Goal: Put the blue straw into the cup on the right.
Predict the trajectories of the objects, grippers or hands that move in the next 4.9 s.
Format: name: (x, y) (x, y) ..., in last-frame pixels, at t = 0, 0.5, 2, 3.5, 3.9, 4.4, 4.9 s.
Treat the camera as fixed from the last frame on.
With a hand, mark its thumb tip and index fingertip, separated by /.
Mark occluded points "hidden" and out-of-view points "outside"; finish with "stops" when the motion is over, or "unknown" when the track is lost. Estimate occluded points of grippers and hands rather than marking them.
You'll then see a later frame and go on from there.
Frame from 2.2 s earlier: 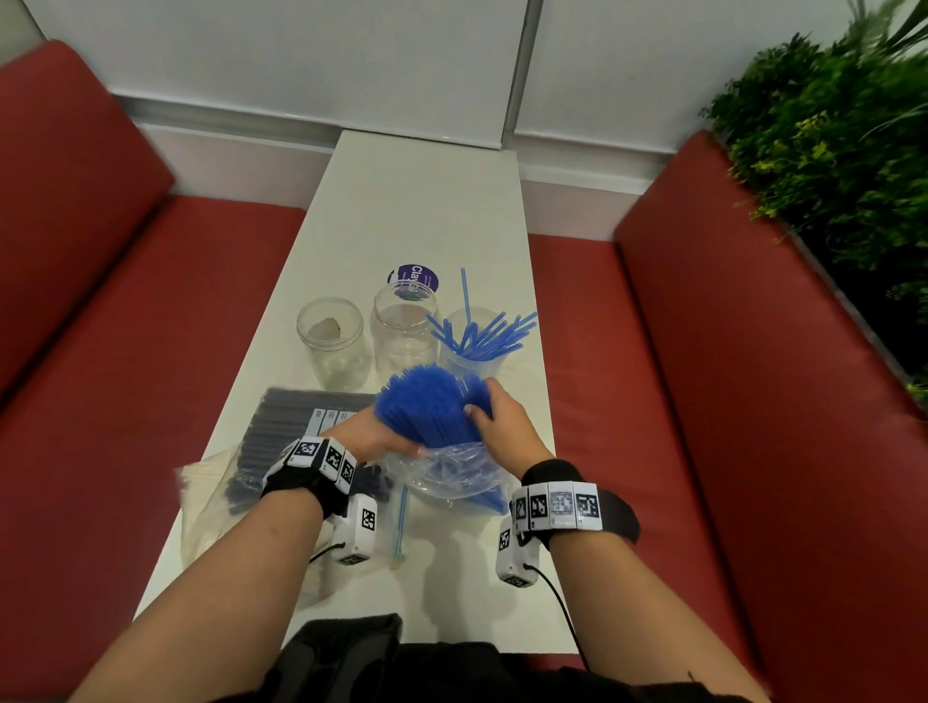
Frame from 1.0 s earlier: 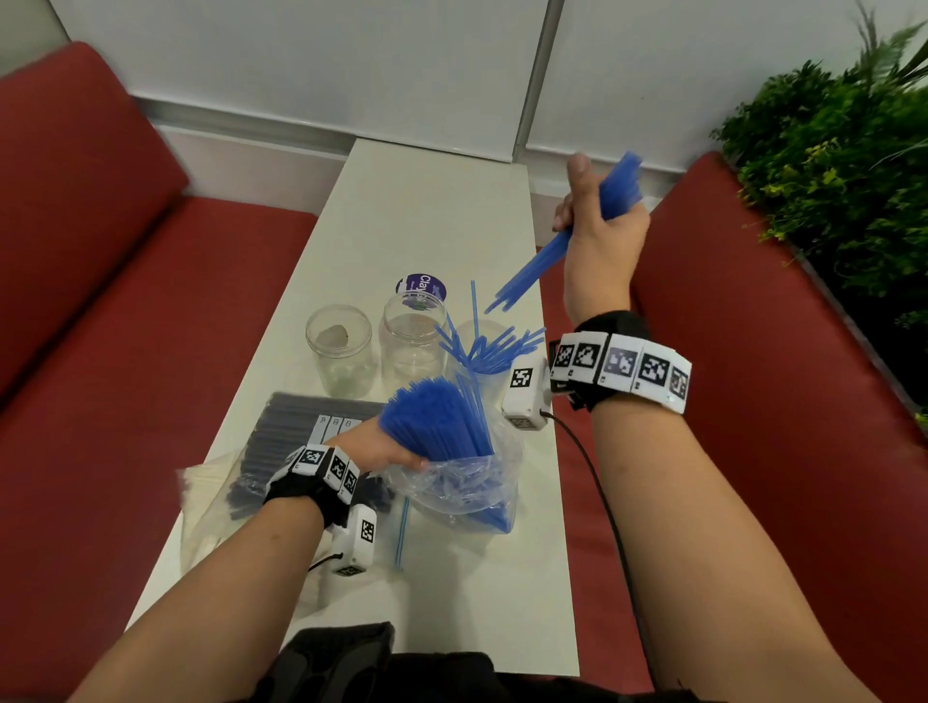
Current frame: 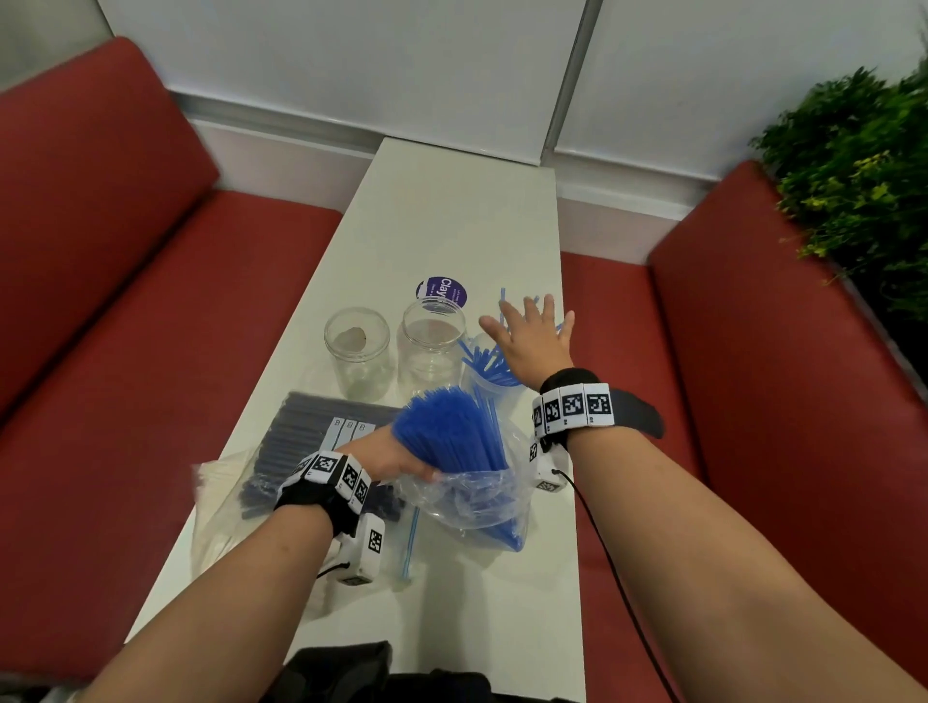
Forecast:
bunch of blue straws: hidden hidden hidden hidden (504, 417) (533, 396) (562, 258)
right hand: (492, 320)/(503, 307) (497, 313)/(517, 292) (483, 328)/(477, 329) (490, 431)/(483, 423) (492, 404)/(496, 399) (508, 332)/(521, 361) (563, 184)/(571, 222)

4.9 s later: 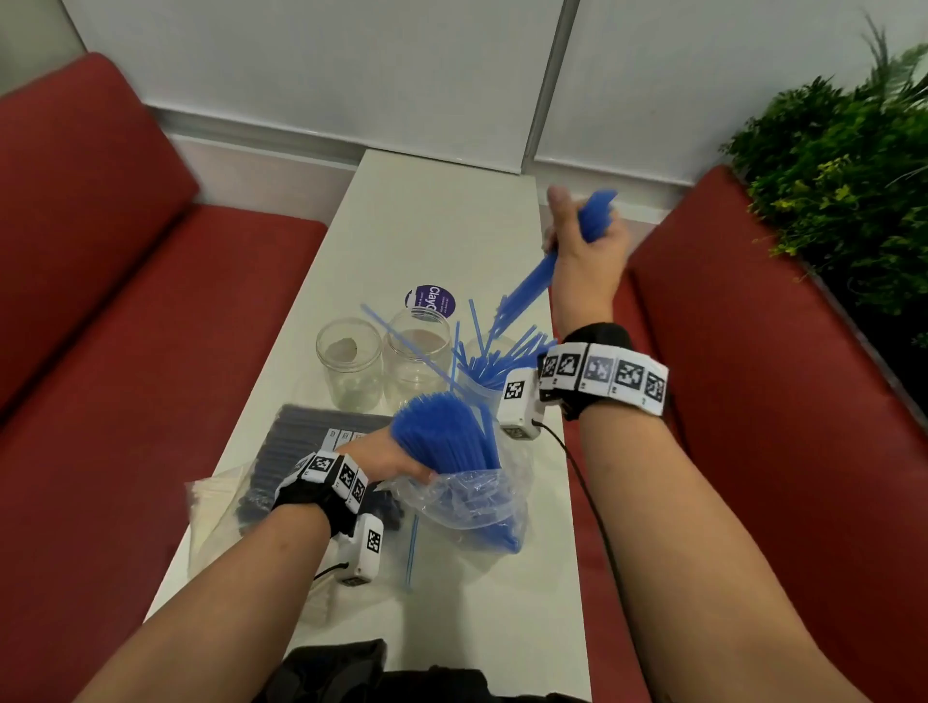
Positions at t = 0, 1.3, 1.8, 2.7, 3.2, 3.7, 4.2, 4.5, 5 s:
clear bag of blue straws: (460, 470) (454, 476) (438, 498) (410, 520) (406, 523) stops
single blue straw: (407, 345) (379, 410) (379, 410) (379, 410) (401, 424) (410, 387) (396, 394) (396, 391) (422, 399)
single blue straw: hidden (454, 358) (454, 358) (454, 358) (449, 393) (446, 390) (443, 391) (455, 361) (445, 392)
left hand: (434, 486)/(443, 446) (430, 488)/(431, 454) (400, 511)/(415, 487) (371, 522)/(383, 495) (368, 525)/(377, 494) (368, 520)/(377, 495) (367, 519)/(378, 492) (366, 517)/(377, 491) (367, 524)/(378, 499)
right hand: (551, 193)/(560, 228) (495, 333)/(525, 306) (439, 378)/(425, 374) (452, 424)/(444, 418) (455, 428)/(452, 436) (450, 429)/(439, 400) (441, 429)/(438, 415) (443, 431)/(441, 430) (463, 441)/(462, 445)

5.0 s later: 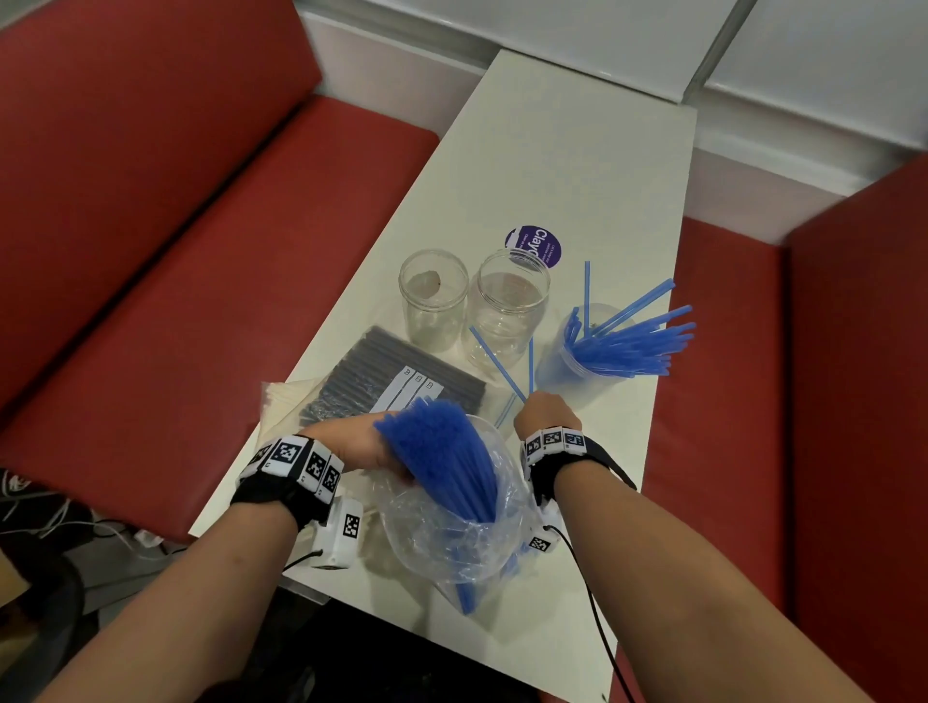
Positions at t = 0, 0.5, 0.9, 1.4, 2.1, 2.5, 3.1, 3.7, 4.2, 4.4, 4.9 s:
clear bag of blue straws: (451, 493) (461, 491) (458, 491) (470, 494) (480, 501) (492, 504) (499, 506) (499, 494) stops
single blue straw: (502, 368) (513, 367) (502, 363) (514, 397) (552, 474) (573, 469) (779, 442) (669, 394) (520, 411) (519, 436) (556, 405)
single blue straw: (531, 368) (536, 375) (531, 372) (537, 403) (555, 483) (568, 490) (649, 557) (597, 527) (591, 474) (575, 467) (577, 464)
left hand: (416, 482)/(432, 458) (425, 480)/(437, 459) (419, 481)/(433, 459) (429, 481)/(445, 464) (439, 491)/(456, 475) (445, 488)/(458, 474) (455, 494)/(476, 467) (457, 481)/(479, 453) (454, 475)/(476, 447) stops
right hand: (534, 413)/(531, 416) (542, 411)/(541, 419) (532, 405)/(536, 411) (531, 442)/(547, 450) (558, 515)/(562, 514) (569, 507)/(559, 504) (626, 369)/(600, 391) (575, 384)/(560, 401) (530, 459)/(530, 434) (531, 468)/(537, 455) (529, 443)/(527, 443)

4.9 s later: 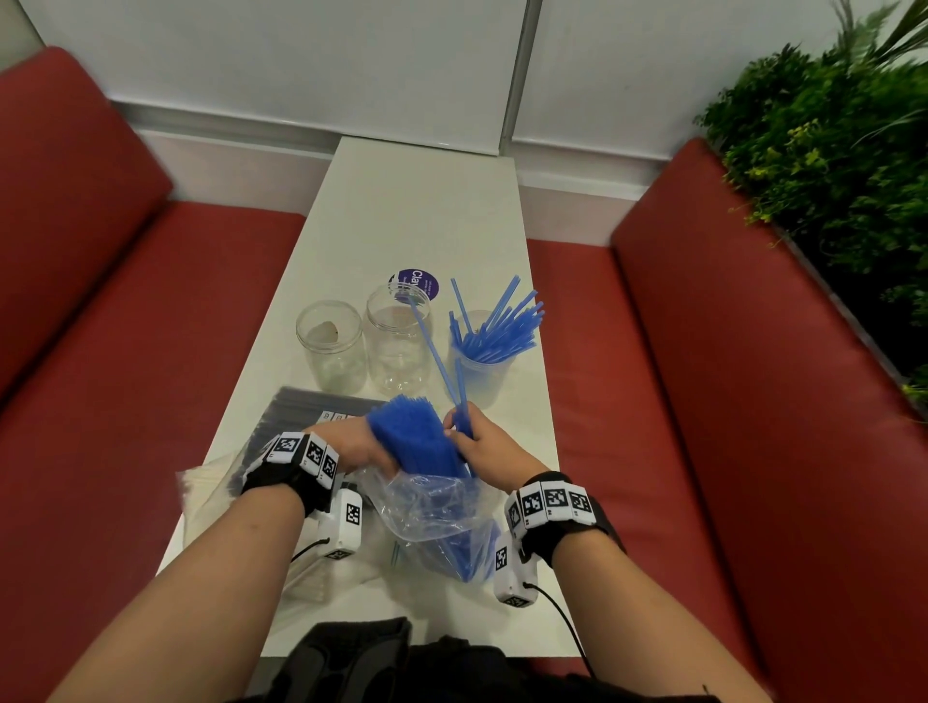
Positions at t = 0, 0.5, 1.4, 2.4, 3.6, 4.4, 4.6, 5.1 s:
clear bag of blue straws: (429, 484) (435, 482) (439, 477) (436, 448) (432, 445) (444, 449) stops
single blue straw: (436, 358) (497, 217) hidden hidden hidden hidden hidden hidden
single blue straw: (461, 391) (514, 285) hidden hidden hidden hidden hidden hidden
bunch of blue straws: (465, 438) (488, 396) hidden hidden hidden hidden hidden hidden
bunch of blue straws: hidden hidden hidden hidden (476, 402) (505, 253) (491, 302) hidden
left hand: (392, 482)/(401, 457) (391, 483)/(403, 459) (394, 472)/(404, 453) (409, 456)/(425, 412) (407, 456)/(425, 416) stops
right hand: (447, 430)/(446, 431) (460, 308)/(481, 333) (484, 233)/(490, 257) (429, 435)/(453, 410) (450, 379)/(453, 393) (502, 186)/(509, 228) (475, 247)/(492, 277) (459, 299)/(474, 280)

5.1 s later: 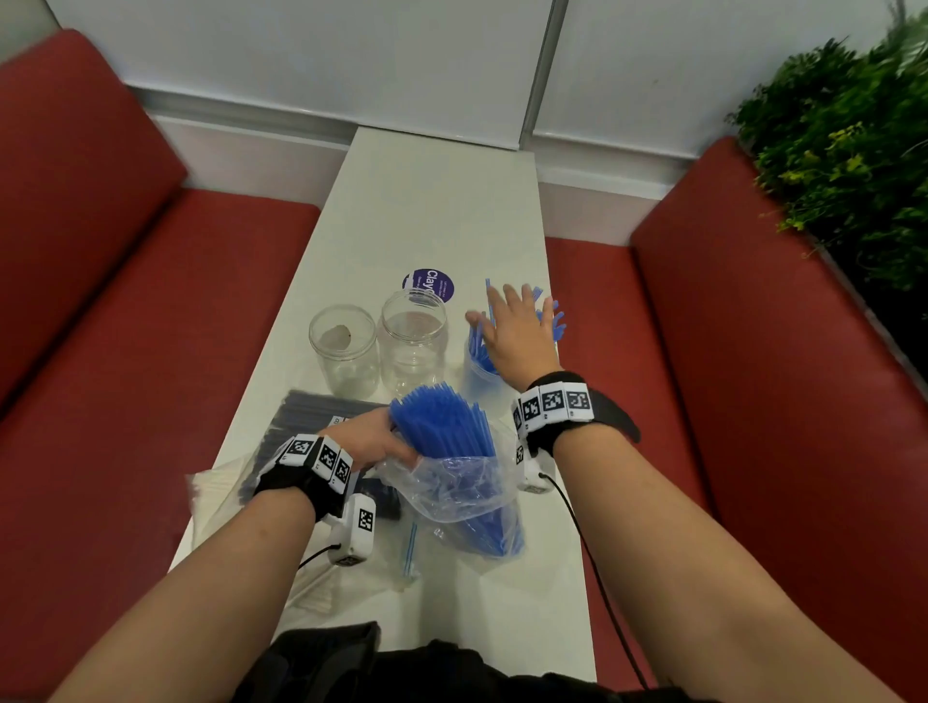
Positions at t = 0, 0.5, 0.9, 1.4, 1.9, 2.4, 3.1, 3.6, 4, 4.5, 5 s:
bunch of blue straws: hidden hidden hidden hidden hidden (490, 423) (508, 411) (504, 410) (521, 368) (567, 224) (502, 333)
left hand: (418, 471)/(433, 434) (423, 477)/(436, 436) (418, 481)/(438, 444) (425, 481)/(438, 439) (420, 474)/(440, 432) (422, 469)/(441, 428) (423, 463)/(441, 424) (425, 453)/(442, 407) (425, 454)/(438, 411) (410, 453)/(428, 419) (416, 454)/(432, 417)
right hand: (478, 312)/(493, 291) (486, 328)/(473, 285) (435, 337)/(433, 293) (488, 338)/(479, 313) (464, 448)/(470, 402) (473, 409)/(475, 404) (477, 360)/(505, 381) (470, 370)/(488, 390) (508, 291)/(524, 321) (581, 136)/(590, 172) (511, 261)/(524, 260)

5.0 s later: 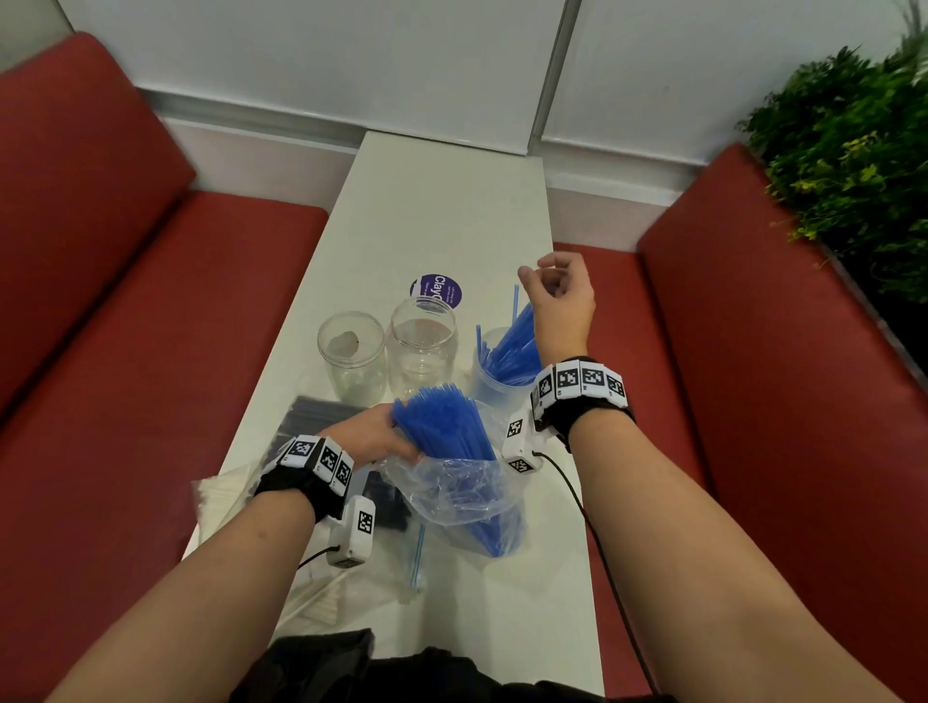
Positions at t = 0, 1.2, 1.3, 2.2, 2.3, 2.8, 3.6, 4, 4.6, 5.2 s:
bunch of blue straws: hidden hidden hidden (505, 425) (502, 432) (517, 406) (531, 294) (509, 344) hidden hidden
right hand: (524, 271)/(538, 270) (468, 448)/(475, 400) (470, 452)/(474, 409) (476, 403)/(492, 396) (473, 411)/(491, 417) (492, 343)/(509, 361) (537, 220)/(553, 252) (516, 270)/(527, 268) (486, 301)/(501, 268) (510, 318)/(549, 297)

